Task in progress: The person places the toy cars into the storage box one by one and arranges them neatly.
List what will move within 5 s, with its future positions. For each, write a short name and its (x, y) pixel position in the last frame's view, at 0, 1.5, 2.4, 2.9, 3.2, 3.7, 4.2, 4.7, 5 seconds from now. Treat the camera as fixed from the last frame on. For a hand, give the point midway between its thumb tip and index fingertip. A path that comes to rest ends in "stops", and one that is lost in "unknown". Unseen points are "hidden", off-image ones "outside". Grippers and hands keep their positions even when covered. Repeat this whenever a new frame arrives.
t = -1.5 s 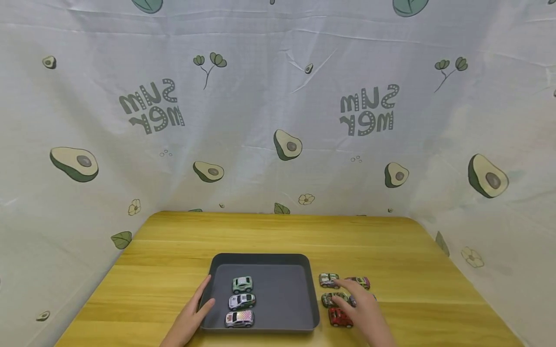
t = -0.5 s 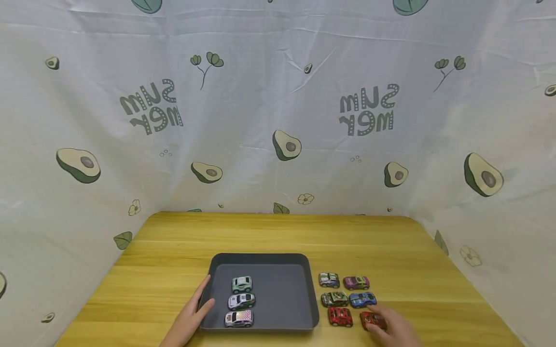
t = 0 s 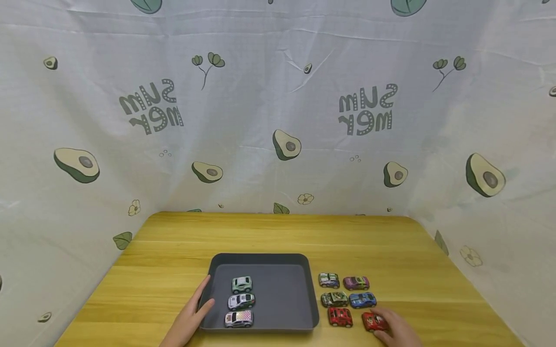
red toy car with white roof graphic: (375, 321) (343, 299) (292, 299) (273, 313) (270, 315) stops
right hand: (382, 325) (349, 304) (297, 305) (278, 320) (275, 321) (274, 322) (279, 314) (307, 293) (329, 286)

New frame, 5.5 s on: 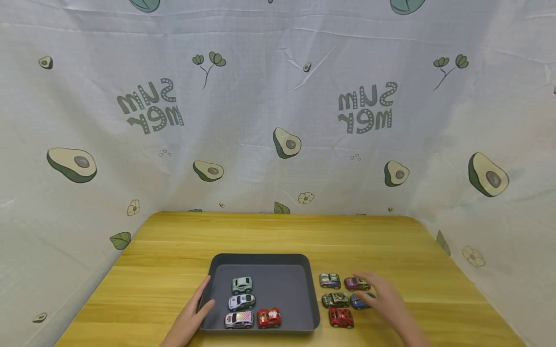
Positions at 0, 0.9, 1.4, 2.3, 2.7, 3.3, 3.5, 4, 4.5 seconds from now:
blue toy car: (363, 301) (364, 301) (363, 298) (335, 281) (319, 278) (291, 282) (283, 286) (274, 293) (272, 296)
right hand: (364, 287) (371, 307) (370, 302) (346, 283) (326, 281) (297, 285) (289, 289) (280, 298) (279, 301)

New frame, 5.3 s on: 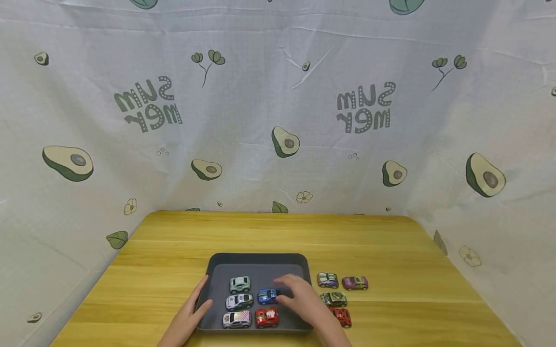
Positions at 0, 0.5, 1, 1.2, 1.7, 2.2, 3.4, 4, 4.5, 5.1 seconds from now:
purple and yellow-green toy car: (354, 282) (354, 282) (354, 282) (354, 282) (354, 282) (354, 283) (329, 273) (298, 272) (281, 274) (270, 277)
right hand: (284, 293) (309, 283) (338, 278) (348, 278) (358, 282) (362, 286) (339, 277) (305, 276) (288, 278) (277, 280)

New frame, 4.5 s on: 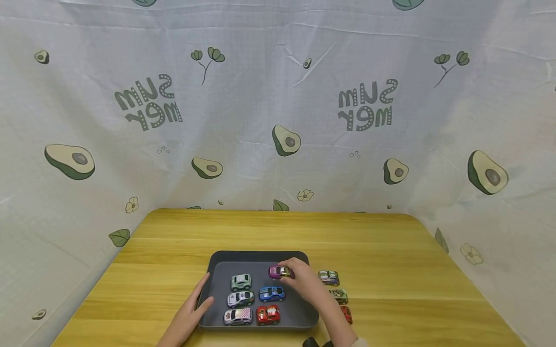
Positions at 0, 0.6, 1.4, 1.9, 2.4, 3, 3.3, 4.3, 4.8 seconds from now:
purple and yellow-green toy car: (281, 272) (271, 275) stops
right hand: (289, 276) (278, 278) (277, 281) (280, 274) (289, 269) (313, 285) (327, 295) (345, 318) (348, 320)

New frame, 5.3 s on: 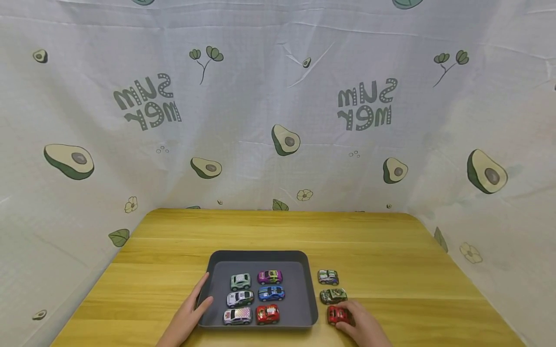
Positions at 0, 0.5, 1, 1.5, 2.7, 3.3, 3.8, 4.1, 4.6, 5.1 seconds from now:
red toy car with dark windows: (339, 314) (335, 304) (316, 297) (305, 302) (296, 313) stops
right hand: (347, 320) (341, 309) (321, 302) (310, 309) (302, 318) (302, 308) (319, 292) (333, 287) (342, 293) (345, 301)

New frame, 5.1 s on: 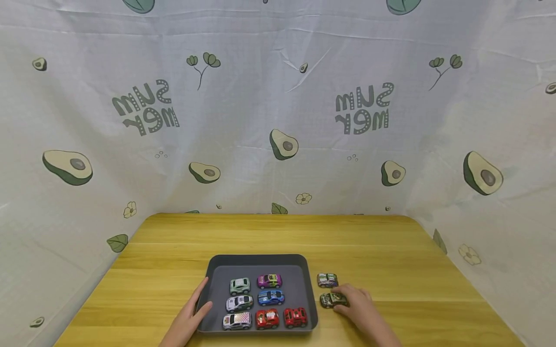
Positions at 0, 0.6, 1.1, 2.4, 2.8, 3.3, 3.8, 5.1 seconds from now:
green camouflage toy car: (333, 300) (332, 296) (323, 283) (296, 293) stops
right hand: (344, 304) (343, 301) (332, 288) (303, 298) (303, 300) (302, 300) (304, 291) (337, 283)

